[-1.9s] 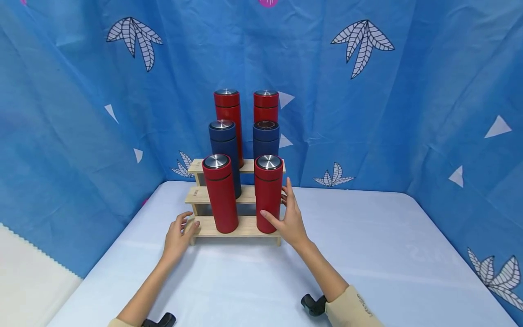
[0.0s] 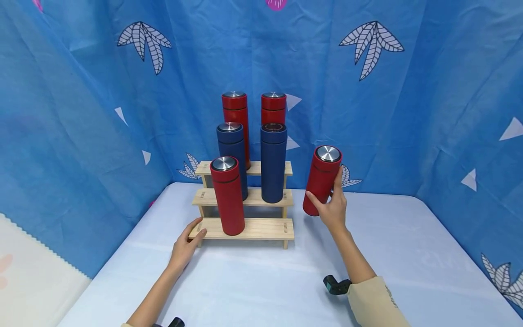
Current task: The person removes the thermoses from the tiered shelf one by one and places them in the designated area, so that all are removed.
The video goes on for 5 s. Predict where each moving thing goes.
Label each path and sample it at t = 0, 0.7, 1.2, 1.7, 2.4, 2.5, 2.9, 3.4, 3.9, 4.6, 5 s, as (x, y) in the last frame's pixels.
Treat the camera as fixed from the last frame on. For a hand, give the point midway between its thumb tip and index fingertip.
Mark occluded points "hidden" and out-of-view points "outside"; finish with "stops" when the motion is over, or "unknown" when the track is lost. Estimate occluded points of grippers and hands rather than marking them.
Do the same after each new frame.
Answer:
red thermos with silver top: (229, 195) (229, 195) (229, 195) (229, 195) (229, 195) (229, 195) (229, 195) (229, 195) (229, 196) (238, 207) (280, 205)
right hand: (325, 183) (320, 187) (320, 189) (321, 193) (306, 191) (298, 190) (267, 181) (237, 195) (232, 199) (243, 211) (286, 210)

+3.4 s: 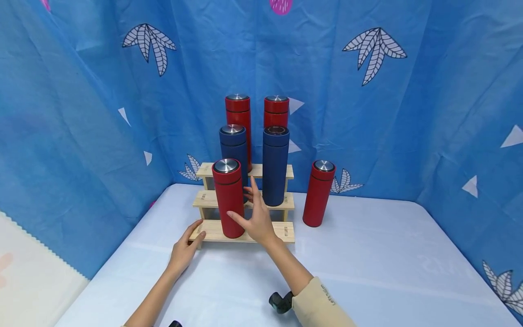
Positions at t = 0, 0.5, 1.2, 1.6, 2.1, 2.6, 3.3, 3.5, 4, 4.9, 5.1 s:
red thermos with silver top: (230, 198) (231, 198) (239, 209) (282, 208) (336, 187) (356, 185) (354, 197) stops
right hand: (238, 197) (233, 201) (244, 213) (287, 213) (342, 192) (361, 188) (360, 199) (360, 200) (361, 203) (311, 164) (295, 160)

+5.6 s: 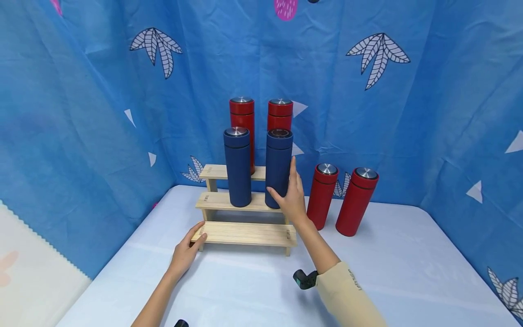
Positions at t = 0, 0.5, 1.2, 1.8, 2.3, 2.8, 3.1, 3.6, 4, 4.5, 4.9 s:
blue thermos with dark top: (278, 168) (279, 170) (298, 183) (362, 179) (406, 184) (402, 198) (397, 205) stops
right hand: (280, 174) (281, 177) (300, 194) (362, 190) (407, 194) (406, 205) (401, 212) (397, 213) (396, 213) (401, 210) (361, 197)

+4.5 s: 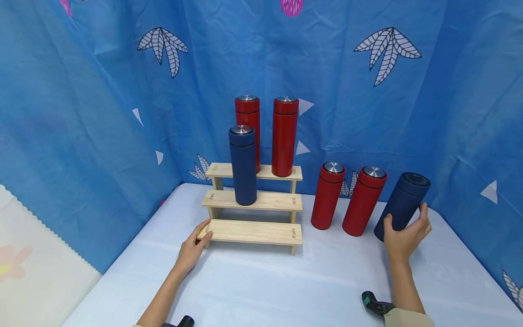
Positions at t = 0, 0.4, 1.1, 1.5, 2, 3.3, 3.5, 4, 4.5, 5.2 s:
blue thermos with silver top: (244, 165) (244, 165) (244, 165) (244, 164) (246, 171) (380, 207) (402, 213) (411, 229) stops
right hand: (410, 210) (369, 197) (263, 161) (247, 163) (248, 171) (382, 215) (405, 221) (417, 234) stops

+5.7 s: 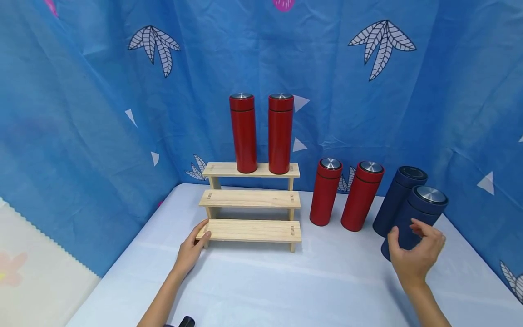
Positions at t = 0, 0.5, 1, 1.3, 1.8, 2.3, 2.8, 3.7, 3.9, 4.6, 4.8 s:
red thermos with silver top: (280, 134) (280, 134) (280, 134) (279, 134) (286, 146) (321, 189) (369, 211) (372, 220) stops
right hand: (410, 225) (325, 181) (291, 125) (283, 128) (289, 149) (327, 195) (376, 218) (380, 225) (380, 225) (384, 221) (387, 221)

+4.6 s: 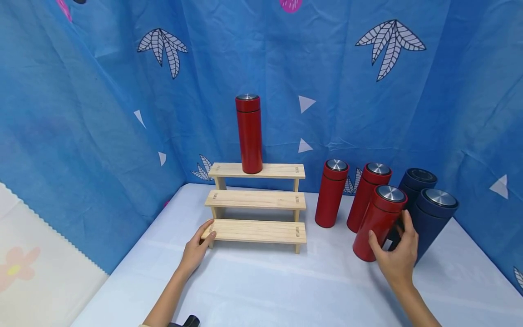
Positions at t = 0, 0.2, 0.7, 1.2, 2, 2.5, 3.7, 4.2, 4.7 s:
red thermos with silver top: (250, 134) (250, 134) (250, 134) (250, 134) (250, 134) (249, 134) (274, 153) (315, 172) (341, 199)
right hand: (391, 224) (394, 224) (323, 219) (270, 183) (259, 133) (254, 135) (279, 160) (321, 182) (347, 208)

